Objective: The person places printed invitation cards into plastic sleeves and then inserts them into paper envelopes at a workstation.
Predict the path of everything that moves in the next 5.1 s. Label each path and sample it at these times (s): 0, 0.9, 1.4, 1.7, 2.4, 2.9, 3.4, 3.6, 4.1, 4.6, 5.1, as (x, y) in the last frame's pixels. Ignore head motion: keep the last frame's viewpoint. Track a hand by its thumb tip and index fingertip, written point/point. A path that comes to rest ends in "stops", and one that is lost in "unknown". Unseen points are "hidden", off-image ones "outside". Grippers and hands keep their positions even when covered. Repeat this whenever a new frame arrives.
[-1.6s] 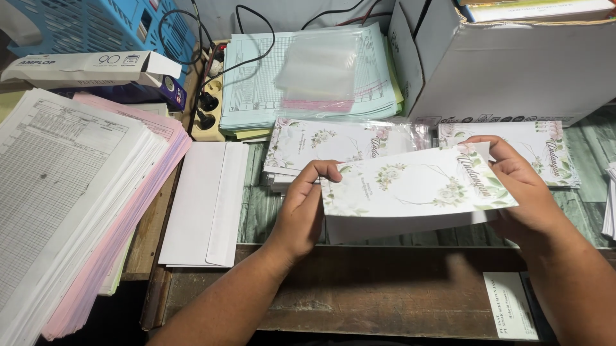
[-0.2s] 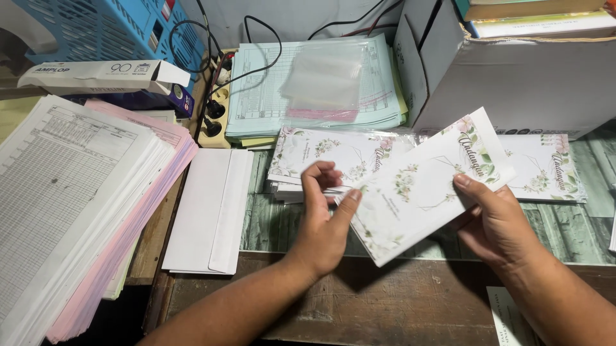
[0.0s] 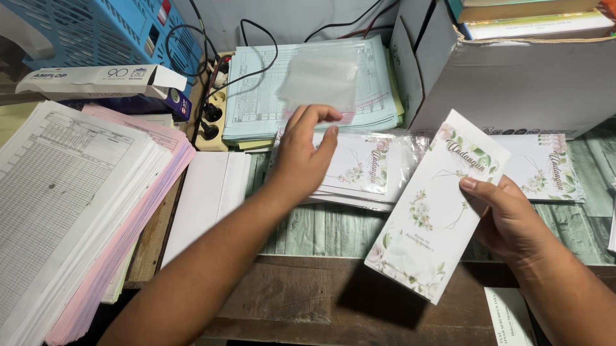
floral invitation card with envelope inside: (438, 204) (429, 215) (430, 212) (431, 213) (450, 272) (441, 290) (454, 290) (462, 299) (456, 315) stops
clear plastic sleeve: (321, 79) (330, 81) (317, 28) (318, 1) (360, 184) (350, 187) (352, 182) (359, 185) (372, 196) (361, 217) (356, 232)
left hand: (333, 129)/(335, 117) (324, 75)/(320, 74) outside outside (374, 248)/(370, 263) (377, 276)/(378, 281) (349, 225)/(310, 244) (352, 219)/(340, 237) (330, 190)/(337, 183) (325, 187)/(331, 180) (320, 183)/(324, 186)
right hand: (460, 185)/(454, 165) (445, 195)/(434, 180) (446, 194)/(434, 179) (445, 194)/(434, 180) (455, 240)/(423, 218) (431, 265)/(410, 261) (454, 263)/(440, 248) (461, 280)/(437, 264) (453, 299)/(432, 299) (447, 295)/(433, 290) (452, 294)/(431, 284)

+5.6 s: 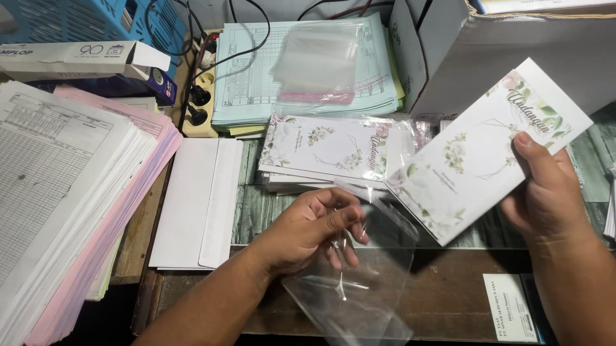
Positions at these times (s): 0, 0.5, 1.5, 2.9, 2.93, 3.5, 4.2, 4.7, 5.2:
floral invitation card with envelope inside: (486, 152) (451, 197) (432, 201) (439, 191) (439, 190) (437, 185) (442, 184) (432, 188) (437, 188)
clear plastic sleeve: (354, 274) (358, 287) (326, 289) (338, 283) (338, 284) (336, 289) (340, 288) stops
left hand: (358, 213)/(360, 214) (379, 246)/(378, 247) (375, 230)/(375, 224) (360, 249)/(373, 217) (360, 250)/(374, 216) (366, 261)/(381, 227) (366, 257)/(381, 223) (368, 258)/(382, 233) (369, 251)/(381, 228)
right hand: (516, 137)/(516, 113) (469, 167)/(457, 152) (451, 175)/(441, 160) (457, 170)/(451, 145) (458, 169)/(451, 144) (459, 166)/(457, 141) (464, 165)/(464, 139) (455, 171)/(450, 145) (458, 172)/(453, 142)

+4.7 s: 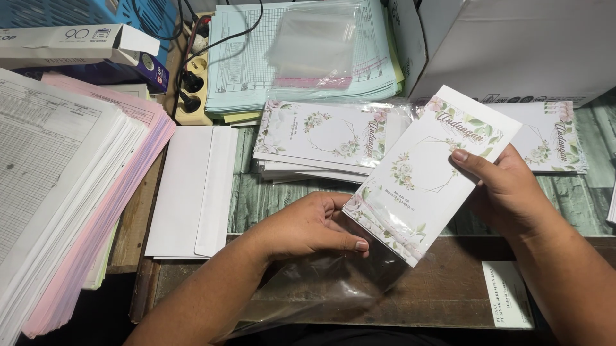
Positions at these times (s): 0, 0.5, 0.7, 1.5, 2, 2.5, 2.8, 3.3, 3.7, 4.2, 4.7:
floral invitation card with envelope inside: (430, 175) (435, 175) (435, 174) (432, 172) (424, 180) (410, 190) (435, 169) (465, 129) (485, 127) (472, 115) (405, 128)
clear plastic sleeve: (332, 274) (337, 274) (336, 275) (332, 271) (336, 267) (351, 250) (399, 197) (461, 125) (485, 120) (484, 94) (419, 117)
left hand: (363, 246)/(378, 221) (364, 239)/(378, 216) (365, 238)/(379, 216) (367, 237)/(373, 228) (363, 232)/(373, 214) (366, 220)/(375, 198) (380, 196)/(394, 165) (443, 109)/(450, 80) (434, 141)/(426, 58) (409, 124)/(422, 109) (359, 113)/(378, 98)
right hand: (454, 156)/(449, 130) (458, 158)/(453, 126) (457, 159)/(454, 127) (455, 158)/(451, 126) (449, 165)/(439, 138) (437, 199)/(422, 171) (484, 174)/(466, 123) (543, 131)/(516, 37) (547, 86)/(530, 84) (614, 5)/(595, 10) (534, 48)/outside

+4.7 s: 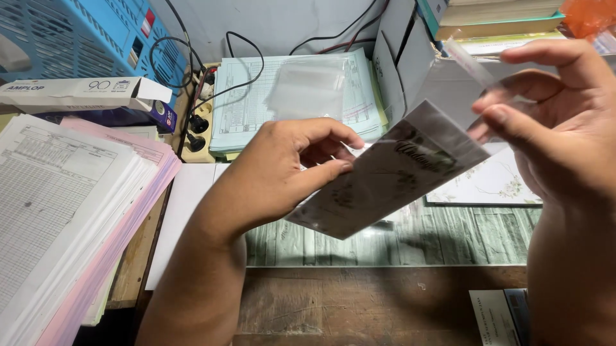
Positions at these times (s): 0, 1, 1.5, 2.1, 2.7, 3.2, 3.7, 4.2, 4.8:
floral invitation card with envelope inside: (387, 175) (329, 177) (330, 178) (321, 184) stops
clear plastic sleeve: (399, 163) (342, 177) (342, 179) (335, 184) stops
floral invitation card with blue-cornered interior: (486, 180) (486, 180) (486, 180) (473, 181) (479, 196) (335, 266) (337, 261) (338, 277) (341, 284)
left hand: (349, 162)/(364, 149) (308, 204)/(338, 161) (314, 184)/(319, 157) (257, 228)/(260, 184) (335, 247)/(338, 231) (353, 284)/(348, 206) (348, 276)/(349, 207) (356, 306)/(353, 216) (358, 299)/(357, 220)
right hand: (485, 112)/(509, 62) (415, 180)/(408, 162) (466, 165)/(471, 145) (480, 213)/(464, 165) (501, 184)/(484, 189) (357, 282)/(360, 263) (363, 269)/(356, 254) (383, 252)/(379, 235) (379, 262)/(372, 240)

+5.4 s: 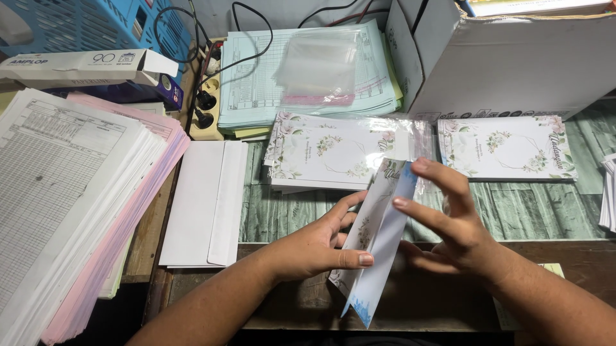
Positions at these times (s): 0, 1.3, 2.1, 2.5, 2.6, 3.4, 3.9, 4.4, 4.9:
floral invitation card with blue-cornered interior: (375, 240) (377, 220) (381, 210) (356, 166) (358, 175) (362, 188) (363, 195) (346, 193) (333, 179)
white paper envelope: (204, 203) (205, 202) (244, 186) (430, 227) (431, 236) (418, 205) (419, 196) (404, 199) (380, 180)
left hand: (368, 257)/(368, 191) (248, 189)/(217, 164) (225, 214)/(231, 189) (377, 222)/(383, 198) (388, 223)/(390, 199) (338, 182)/(332, 145) (307, 169)/(328, 162) (301, 163)/(330, 158) (313, 171)/(355, 166)
right hand: (404, 247)/(402, 202) (431, 202)/(420, 213) (441, 177)/(430, 196) (443, 192)/(406, 176) (454, 186)/(406, 174) (424, 198)/(420, 180) (424, 182)/(421, 163) (418, 182)/(411, 156) (412, 198)/(411, 174)

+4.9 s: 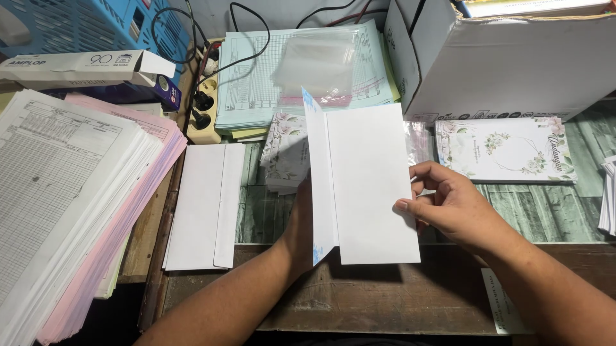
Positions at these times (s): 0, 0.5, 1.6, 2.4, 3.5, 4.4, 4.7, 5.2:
floral invitation card with blue-cornered interior: (325, 183) (332, 185) (329, 185) (330, 184) (331, 184) (344, 182) stops
white paper envelope: (372, 185) (380, 168) (372, 175) (374, 175) stops
left hand: (305, 175)/(349, 170) (314, 181)/(367, 178) (316, 181)/(369, 177) (318, 179)/(373, 179) (316, 183)/(370, 176) (341, 182)/(364, 173) (336, 182)/(366, 178) (335, 182)/(365, 177)

